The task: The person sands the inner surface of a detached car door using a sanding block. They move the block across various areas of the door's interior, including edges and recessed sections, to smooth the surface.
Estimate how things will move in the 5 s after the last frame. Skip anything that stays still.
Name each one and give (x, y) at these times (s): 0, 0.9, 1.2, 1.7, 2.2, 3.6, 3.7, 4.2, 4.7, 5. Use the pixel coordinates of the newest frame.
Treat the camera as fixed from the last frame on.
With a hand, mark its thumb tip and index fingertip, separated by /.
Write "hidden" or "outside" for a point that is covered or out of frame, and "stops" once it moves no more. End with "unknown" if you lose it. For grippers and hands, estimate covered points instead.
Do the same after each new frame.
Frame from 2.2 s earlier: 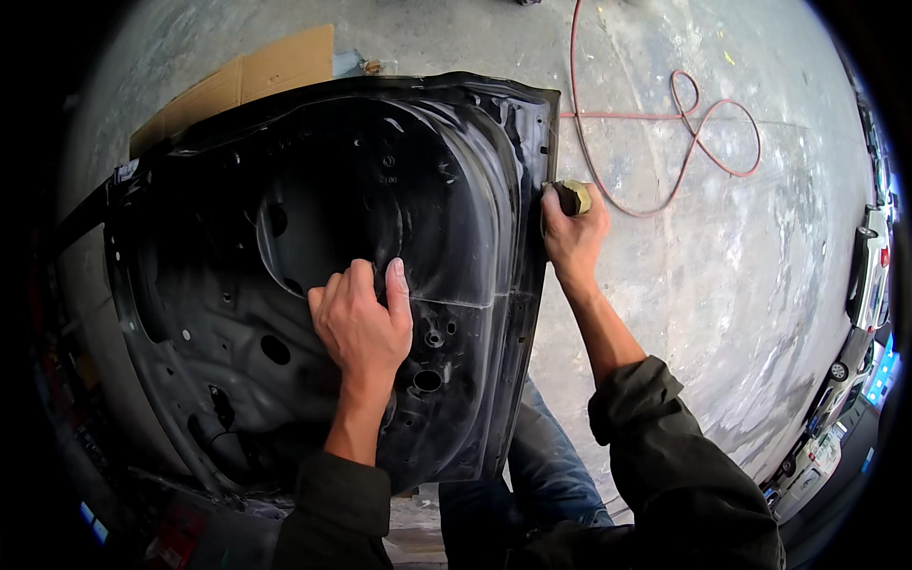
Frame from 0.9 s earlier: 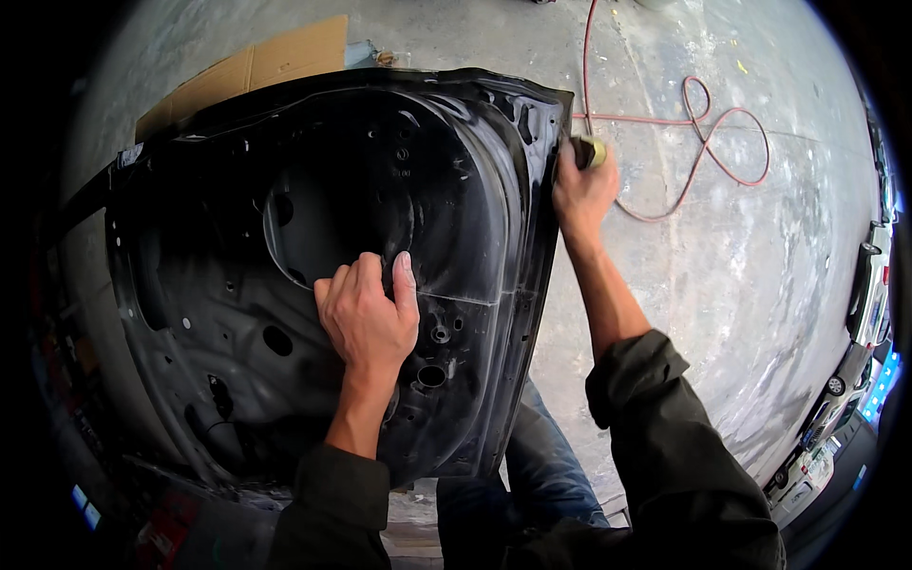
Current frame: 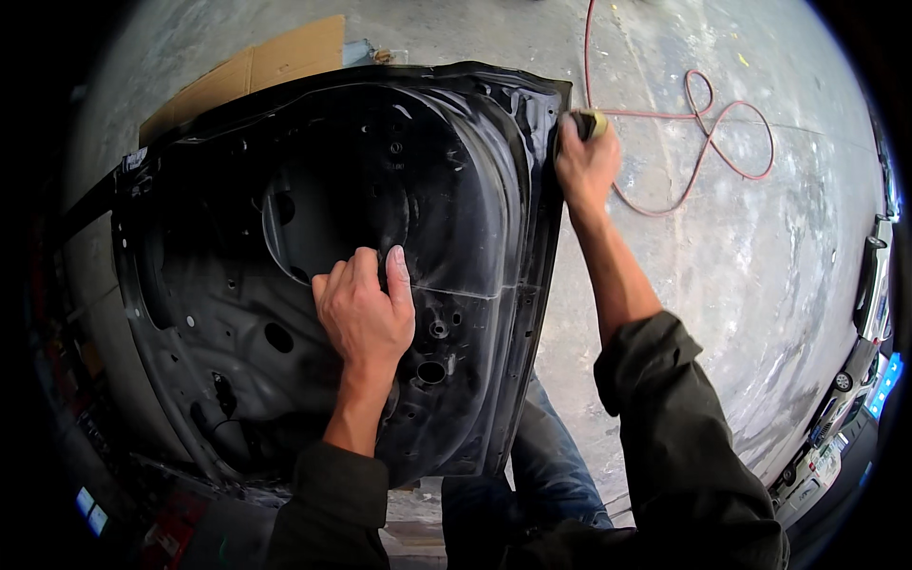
grey and yellow sanding sponge: (587, 125) (575, 146) (580, 128) (573, 156) (579, 109) (539, 300) (536, 312) (531, 90) (523, 203) (515, 276)
left hand: (398, 249)/(379, 273) (391, 253)/(377, 278) (392, 251)/(377, 279) (383, 256)/(370, 284) (384, 256)/(373, 281) (366, 249)/(355, 275) (368, 253)/(357, 280) (368, 253)/(358, 279) (366, 239)/(352, 269) (366, 229)/(348, 245)
right hand: (560, 125)/(575, 135) (555, 146)/(570, 160) (559, 128)/(575, 142) (552, 137)/(568, 151) (556, 98)/(573, 108) (531, 310)/(523, 321) (565, 270)/(547, 287) (555, 52)/(555, 75) (550, 50)/(555, 63) (561, 58)/(554, 69)

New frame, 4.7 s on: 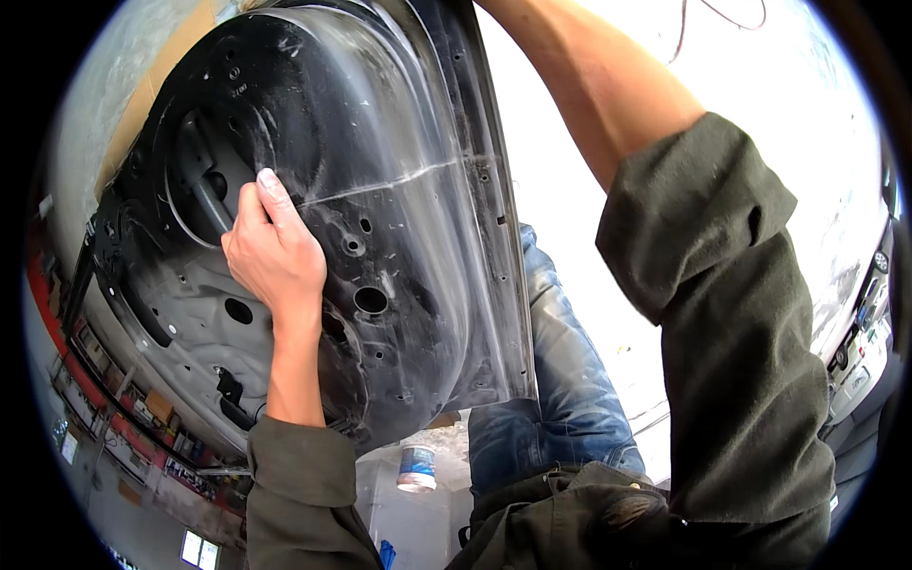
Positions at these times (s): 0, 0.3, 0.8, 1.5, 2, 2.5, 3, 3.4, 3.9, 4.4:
grey and yellow sanding sponge: (462, 67) (481, 154) (505, 286) (586, 330) (512, 400) (505, 408) (511, 361) (535, 420) (533, 392) (513, 356)
left hand: (267, 172)/(276, 208) (263, 162)/(269, 186) (264, 146)/(263, 163) (237, 145)/(233, 148) (238, 142)/(233, 148) (239, 131)/(230, 136) (240, 121)/(232, 126) (242, 124)/(232, 128) (252, 136)/(246, 152) (252, 130)/(251, 139)
right hand: outside outside (513, 278)/(518, 253) (579, 337)/(588, 321) (504, 416)/(508, 386) (511, 421)/(510, 394) (509, 361)/(523, 358) (526, 418)/(540, 415) (523, 393)/(537, 393) (508, 380)/(498, 357)

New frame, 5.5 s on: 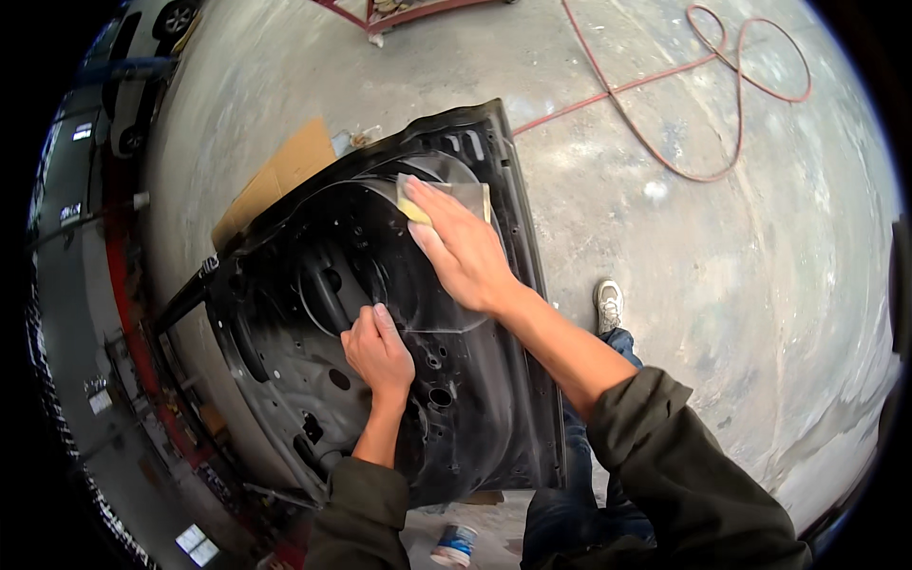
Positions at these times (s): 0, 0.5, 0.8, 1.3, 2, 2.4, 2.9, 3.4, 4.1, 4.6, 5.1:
grey and yellow sanding sponge: (439, 204) (411, 204) (442, 242) (369, 191) (389, 193) (476, 322) (453, 232) (391, 172) (351, 173) (492, 285) (403, 154)
left hand: (377, 300)/(382, 319) (385, 304)/(396, 327) (382, 291)/(400, 314) (389, 291)/(409, 315) (385, 294)/(405, 320) (380, 287)/(403, 312) (367, 289)/(391, 319) (369, 295)/(394, 330) (375, 307)/(397, 341) (376, 308)/(398, 343) (375, 294)/(399, 332)
right hand: (430, 260)/(431, 204) (413, 259)/(378, 210) (441, 304)/(403, 256) (381, 227)/(343, 195) (401, 235)/(364, 200) (488, 373)/(442, 338) (452, 286)/(446, 210) (386, 187)/(386, 166) (349, 195)/(341, 180) (483, 347)/(469, 262) (390, 187)/(398, 150)

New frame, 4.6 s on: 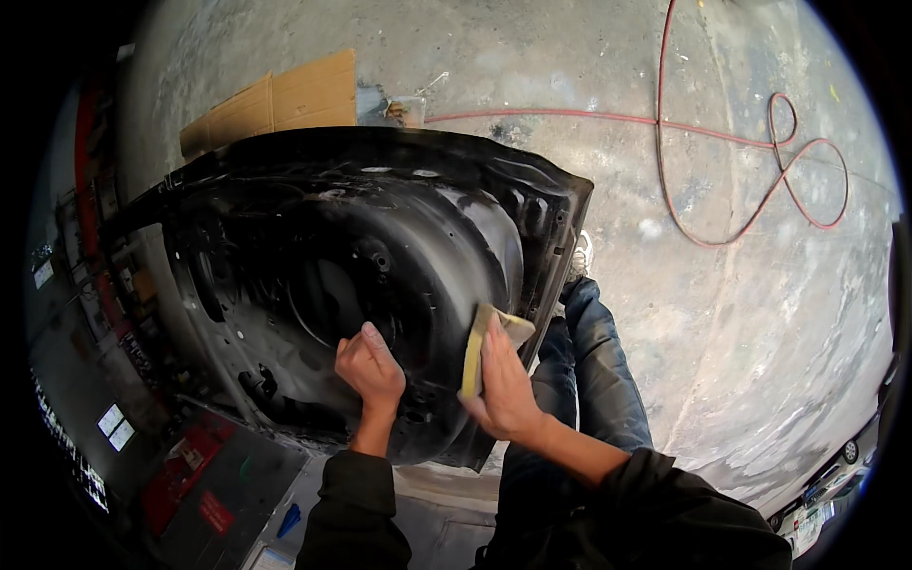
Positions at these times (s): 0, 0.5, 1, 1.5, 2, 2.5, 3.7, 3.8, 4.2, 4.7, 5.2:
grey and yellow sanding sponge: (490, 346) (453, 184) (500, 245) (504, 257) (504, 242) (495, 232) (554, 252) (570, 206) (530, 362) (514, 389) (514, 277)
left hand: (367, 323)/(379, 354) (369, 312)/(381, 342) (374, 306)/(386, 331) (370, 313)/(381, 336) (370, 316)/(383, 344) (373, 314)/(384, 343) (369, 299)/(382, 317) (370, 298)/(382, 317) (365, 297)/(379, 318) (362, 295)/(372, 315) (358, 293)/(366, 308)
right hand: (462, 391)/(479, 325) (426, 225)/(445, 167) (479, 280)/(500, 226) (477, 301)/(494, 238) (469, 291)/(482, 218) (480, 276)/(473, 218) (574, 273)/(549, 243) (578, 242)/(560, 204) (534, 384)/(512, 360) (506, 425)/(494, 398) (507, 301)/(529, 264)

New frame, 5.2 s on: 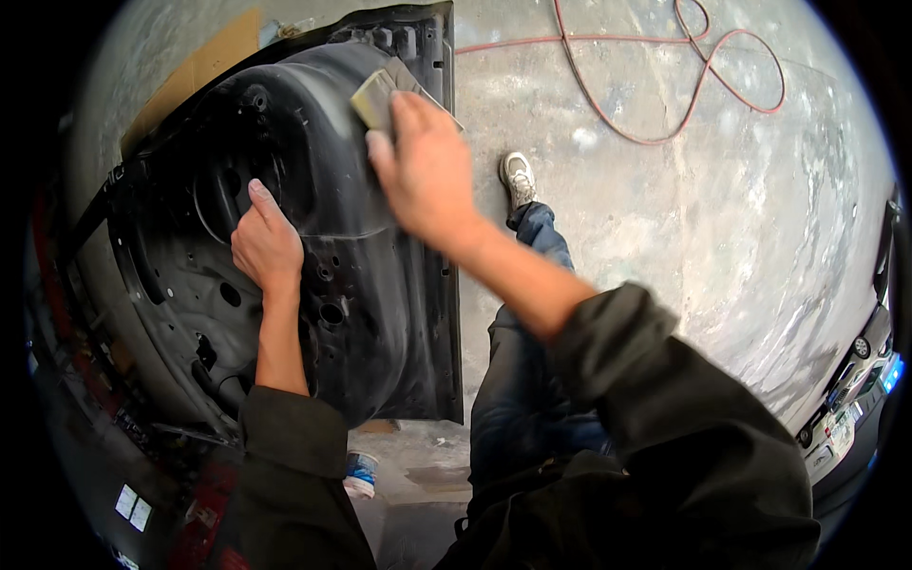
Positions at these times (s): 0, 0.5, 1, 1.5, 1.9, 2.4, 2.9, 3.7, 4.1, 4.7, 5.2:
grey and yellow sanding sponge: (395, 104) (439, 348) (398, 284) (380, 242) (445, 27) (327, 65) (385, 72) (327, 81) (229, 108) (229, 113) (214, 103)
left hand: (254, 181)/(274, 219) (259, 182)/(281, 220) (267, 178)/(291, 214) (270, 187)/(293, 217) (272, 190)/(296, 220) (286, 201)/(297, 219) (282, 192)/(303, 219) (263, 189)/(310, 213) (267, 188)/(312, 206) (269, 169)/(314, 187) (262, 164)/(308, 181)
right hand: (394, 132)/(409, 90) (441, 370)/(440, 339) (406, 325)/(370, 308) (409, 270)/(369, 259) (474, 79)/(426, 34) (342, 83)/(329, 58) (409, 96)/(374, 66) (341, 113)/(310, 94) (251, 133)/(219, 130) (260, 132)/(227, 123) (235, 115)/(219, 95)

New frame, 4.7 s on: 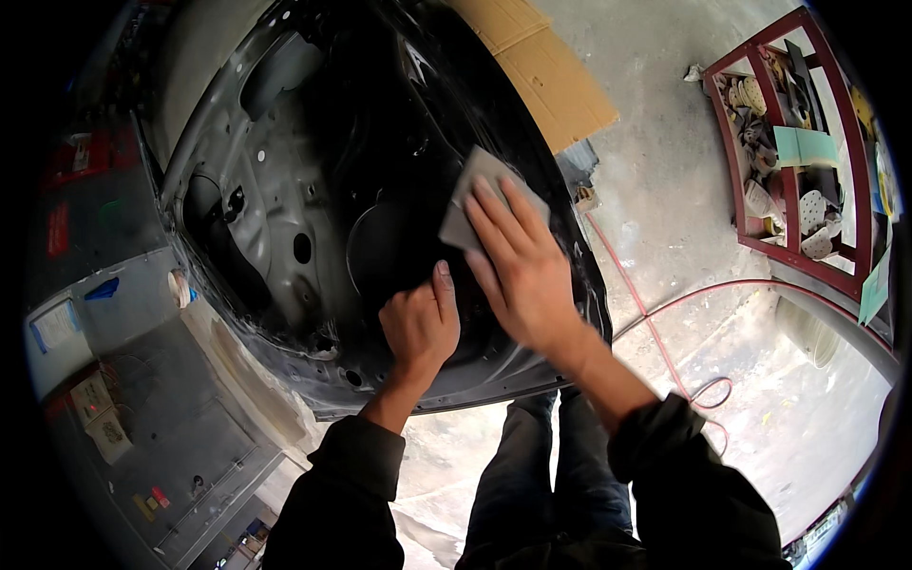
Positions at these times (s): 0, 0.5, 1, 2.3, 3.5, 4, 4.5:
grey and yellow sanding sponge: (489, 204) (497, 165) (525, 286) (545, 285) (517, 229) (549, 267) (554, 282)
left hand: (442, 266)/(441, 301) (444, 259)/(444, 295) (436, 257)/(435, 299) (408, 268)/(407, 306) stops
right hand: (475, 267)/(477, 210) (488, 218)/(507, 157) (500, 342)/(500, 289) (513, 310)/(529, 253) (485, 276)/(511, 212) (548, 296)/(559, 249) (527, 291)/(539, 245)

